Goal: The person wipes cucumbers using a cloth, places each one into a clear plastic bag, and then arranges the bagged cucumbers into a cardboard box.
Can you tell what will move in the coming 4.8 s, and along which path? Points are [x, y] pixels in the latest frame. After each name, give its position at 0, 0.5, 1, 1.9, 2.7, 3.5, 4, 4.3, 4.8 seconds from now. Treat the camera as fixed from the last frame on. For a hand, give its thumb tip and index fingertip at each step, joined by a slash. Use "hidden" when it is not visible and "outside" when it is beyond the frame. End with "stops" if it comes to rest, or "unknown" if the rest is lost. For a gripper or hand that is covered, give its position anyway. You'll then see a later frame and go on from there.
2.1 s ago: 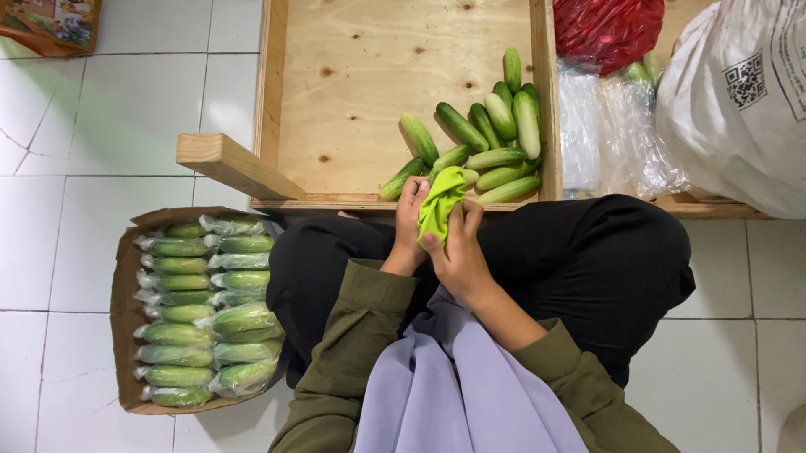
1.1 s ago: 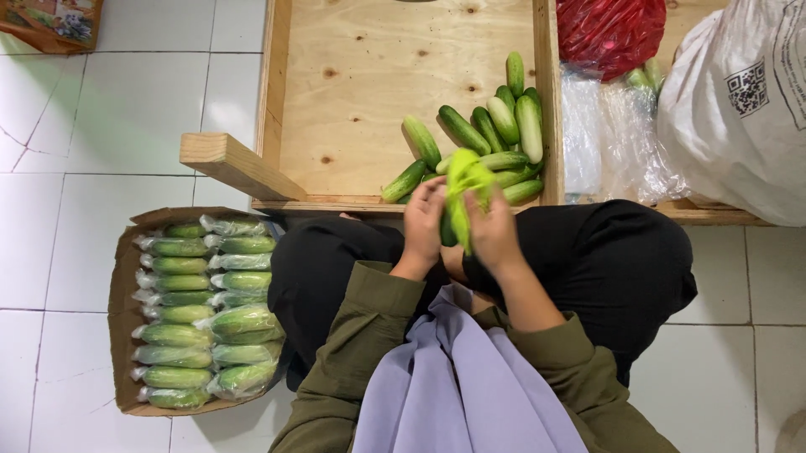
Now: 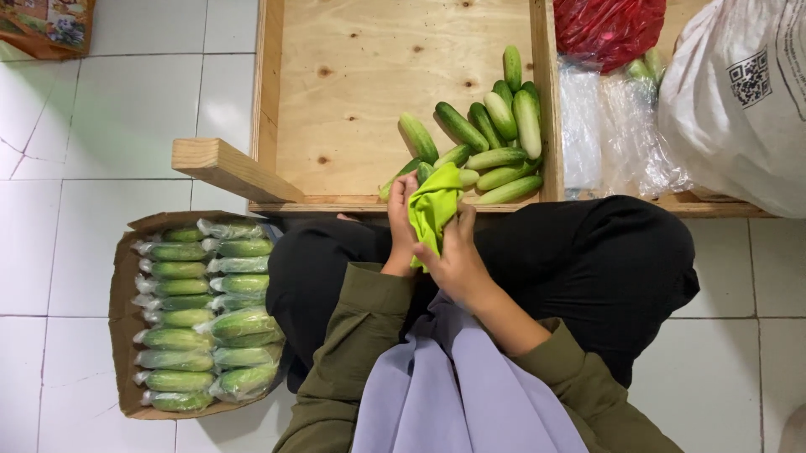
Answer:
lime green cloth: [433, 208] [471, 175] [440, 208] [460, 175] [465, 178] [474, 172] [446, 196] [475, 180] [466, 201]
dark green cucumber: hidden [465, 235] [458, 233] [447, 229] [447, 225] [449, 224] [451, 226] [453, 228] [444, 203]
left hand: [405, 180]/[413, 176] [474, 210]/[476, 195] [425, 188]/[433, 179] [438, 191]/[448, 190] [435, 192]/[445, 190] [446, 191]/[454, 191] [424, 186]/[432, 177] [457, 203]/[460, 195] [435, 192]/[434, 178]
right hand: [411, 249]/[438, 204] [480, 179]/[474, 181] [440, 217]/[440, 197] [447, 186]/[475, 172] [444, 195]/[471, 173] [459, 182]/[492, 176] [432, 217]/[453, 192] [471, 182]/[495, 179] [452, 221]/[469, 202]

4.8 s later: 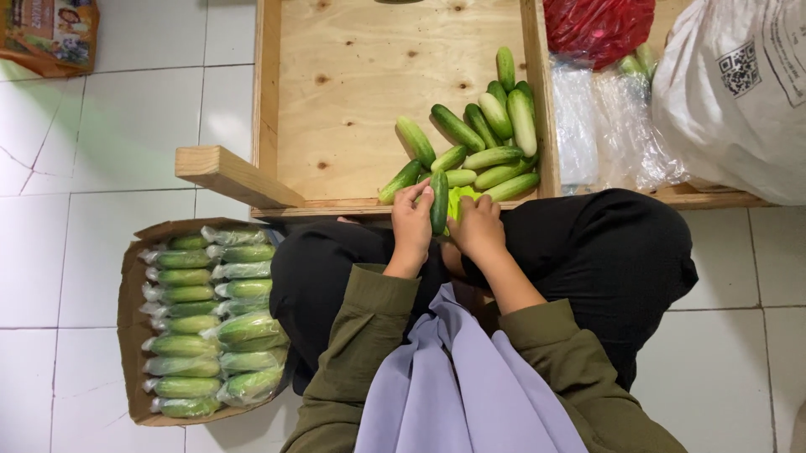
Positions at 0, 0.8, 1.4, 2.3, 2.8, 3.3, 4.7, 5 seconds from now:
dark green cucumber: [440, 203] [577, 230] [620, 232] [608, 229] [592, 227] [608, 191] [541, 187] [534, 184]
clear plastic bag: hidden hidden [578, 117] [583, 141] [544, 152] [514, 204] [453, 185] [462, 186]
left hand: [429, 192]/[428, 178] [571, 160]/[578, 157] [577, 148]/[596, 128] [570, 99]/[596, 115] [465, 132]/[521, 151] [482, 232]/[496, 196] [452, 194]/[437, 168] [460, 200]/[444, 177]
right hand: [448, 221]/[465, 201] [580, 227]/[577, 218] [618, 231]/[613, 221] [612, 225]/[607, 217] [600, 223]/[586, 210] [566, 188]/[595, 173] [540, 196]/[560, 178] [526, 188]/[544, 175]

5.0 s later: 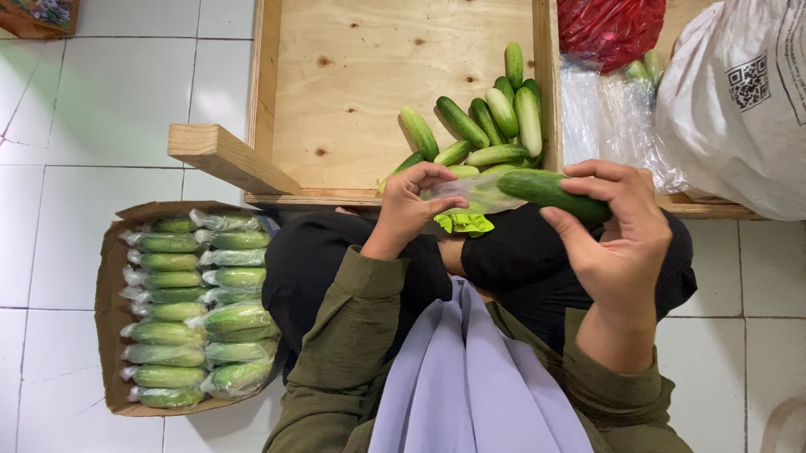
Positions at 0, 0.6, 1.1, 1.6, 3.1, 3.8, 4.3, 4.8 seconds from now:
dark green cucumber: [554, 196] [465, 195] [451, 191] [470, 199] [434, 193] [434, 197] [437, 195] [424, 219]
clear plastic bag: [472, 191] [459, 195] [459, 203] [499, 184] [416, 136] [423, 142] [422, 147] [411, 175]
left hand: [466, 205]/[451, 179] [474, 206]/[470, 177] [472, 211]/[468, 188] [487, 222]/[482, 197] [443, 177]/[432, 180] [408, 165]/[449, 181] [413, 169]/[454, 164] [410, 163]/[427, 167]
right hand: [544, 200]/[566, 188] [448, 200]/[465, 170] [471, 191]/[477, 192] [535, 169]/[542, 171] [449, 209]/[456, 192] [417, 242]/[442, 193] [450, 218]/[450, 193] [447, 230]/[445, 203]

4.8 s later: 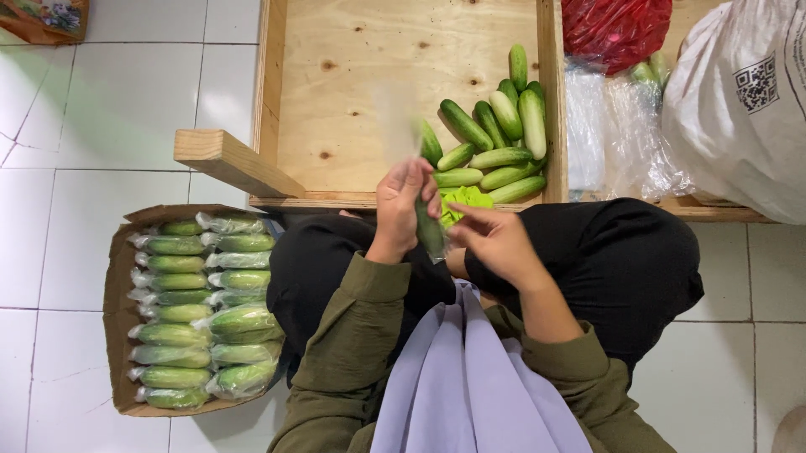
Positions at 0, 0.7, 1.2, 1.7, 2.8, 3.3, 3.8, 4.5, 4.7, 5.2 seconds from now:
dark green cucumber: [427, 220] [437, 245] [458, 226] [477, 208] [468, 194] [466, 198] hidden hidden hidden [476, 233]
clear plastic bag: [414, 176] [488, 201] [489, 197] [487, 194] [463, 189] [462, 191] [456, 193] [466, 197] [465, 197] [475, 223]
left hand: [413, 165]/[430, 168] [493, 233]/[474, 237] [474, 213]/[470, 203] [467, 205]/[465, 199] [462, 184]/[457, 182] [458, 186]/[455, 186] [459, 195]/[452, 194] [468, 199]/[459, 199] [467, 200]/[460, 201] [474, 199]/[469, 199]
right hand: [450, 231]/[448, 205] [515, 169]/[519, 166] [527, 186]/[528, 182] [518, 181]/[528, 169] [446, 204]/[455, 203] [456, 208]/[458, 203] [466, 199]/[465, 199] [473, 201]/[475, 199] [472, 201]/[475, 203] [480, 195]/[482, 199]

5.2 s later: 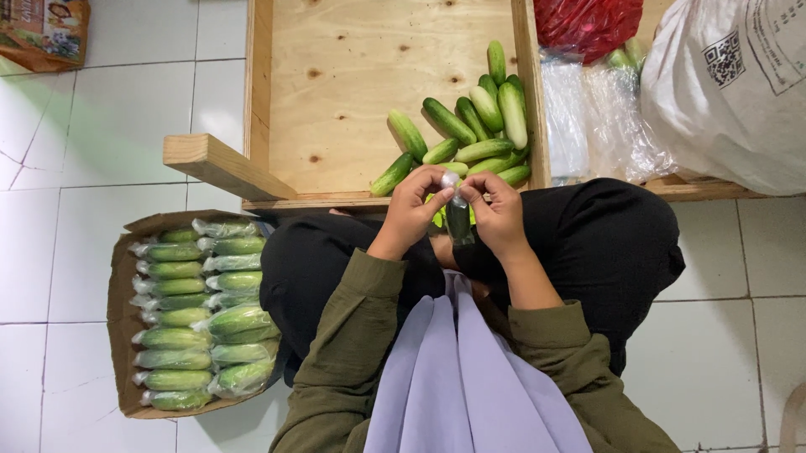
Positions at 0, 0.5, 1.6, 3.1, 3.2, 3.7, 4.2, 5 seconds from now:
dark green cucumber: [458, 221] [468, 220] [453, 219] [420, 255] [406, 255] [240, 293] [230, 298] [221, 289]
clear plastic bag: [457, 211] [465, 210] [453, 214] [420, 248] [404, 249] [234, 290] [225, 298] [216, 289]
left hand: [453, 188]/[449, 188] [463, 206]/[455, 192] [453, 190]/[449, 183] [418, 208]/[415, 189] [379, 206]/[370, 189] [177, 322]/[165, 318] [248, 316]/[218, 319] [247, 309]/[219, 305]
right hand: [461, 184]/[463, 188] [464, 183]/[467, 186] [453, 185]/[456, 188] [430, 192]/[426, 175] [391, 210]/[378, 180] [238, 329]/[225, 291] [230, 310]/[221, 295] [202, 322]/[187, 301]

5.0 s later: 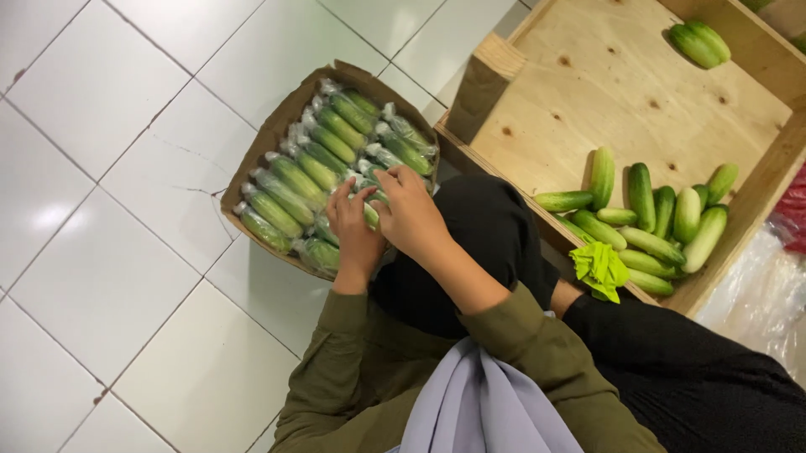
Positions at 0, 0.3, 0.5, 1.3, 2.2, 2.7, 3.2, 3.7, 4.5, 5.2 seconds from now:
lime green cloth: [600, 268] [600, 268] [600, 268] [629, 270] [610, 278] [671, 297] [642, 267] [642, 257] [635, 253] [619, 256]
clear plastic bag: [373, 174] [382, 187] stops
green cucumber with pale end: [616, 216] [616, 216] [616, 216] [616, 216] [622, 223] [657, 235] [581, 291] hidden hidden [624, 225]
left hand: [388, 212]/[375, 191] [469, 194]/[467, 177] [578, 223]/[584, 201] [626, 289]/[626, 282] [614, 226]/[613, 222] [668, 258]/[645, 226] [613, 252]/[622, 243] [633, 259]/[631, 261] [631, 242]/[631, 249] [611, 215]/[614, 220]
right hand: [375, 201]/[376, 173] [500, 208]/[505, 186] [588, 240]/[598, 224] [603, 289]/[645, 268] [593, 283]/[609, 280] [695, 306]/[708, 300] [643, 273]/[655, 267] [656, 249]/[644, 256] [648, 243]/[640, 247] [625, 250]/[640, 241]

